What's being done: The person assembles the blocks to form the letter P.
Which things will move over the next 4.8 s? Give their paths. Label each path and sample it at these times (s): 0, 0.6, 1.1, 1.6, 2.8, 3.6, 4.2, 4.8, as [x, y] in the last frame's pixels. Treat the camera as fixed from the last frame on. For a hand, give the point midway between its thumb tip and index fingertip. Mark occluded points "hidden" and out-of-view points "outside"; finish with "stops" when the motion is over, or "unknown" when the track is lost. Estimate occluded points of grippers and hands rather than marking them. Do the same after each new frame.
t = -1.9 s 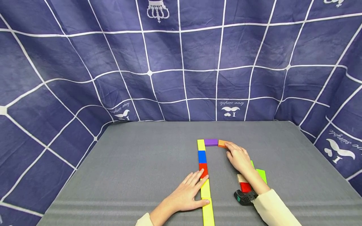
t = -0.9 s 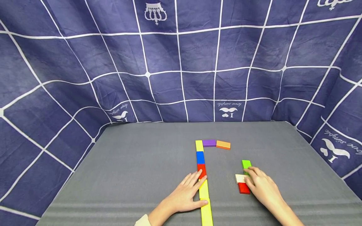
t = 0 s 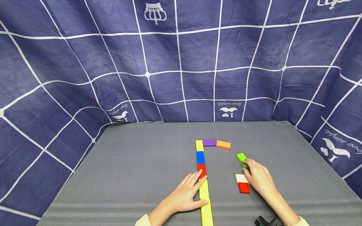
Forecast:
green rectangular block: [242, 158] [237, 153] stops
cream rectangular block: [242, 178] [242, 178] [242, 178] [242, 178] [243, 178] [240, 169] [238, 166] [237, 166]
right hand: [244, 168] [241, 160] [240, 159] [241, 159] [243, 188] [241, 174] [239, 166] [241, 161]

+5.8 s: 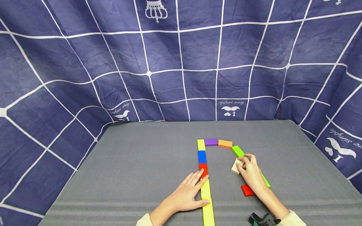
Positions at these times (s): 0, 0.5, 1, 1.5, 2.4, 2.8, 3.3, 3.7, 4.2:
green rectangular block: [265, 180] [262, 179] [259, 179] [251, 180] [226, 177] [225, 175] stops
small red square block: [248, 190] [248, 190] [248, 190] [248, 190] [248, 190] [248, 190] [242, 192] [227, 184] [214, 174]
right hand: [238, 164] [243, 162] [259, 177] [251, 184] [227, 182] [227, 180] [238, 196] [224, 188] [211, 178]

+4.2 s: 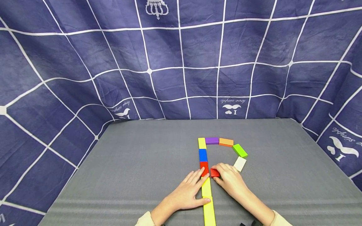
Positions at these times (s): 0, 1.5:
right hand: [212, 176] [239, 168]

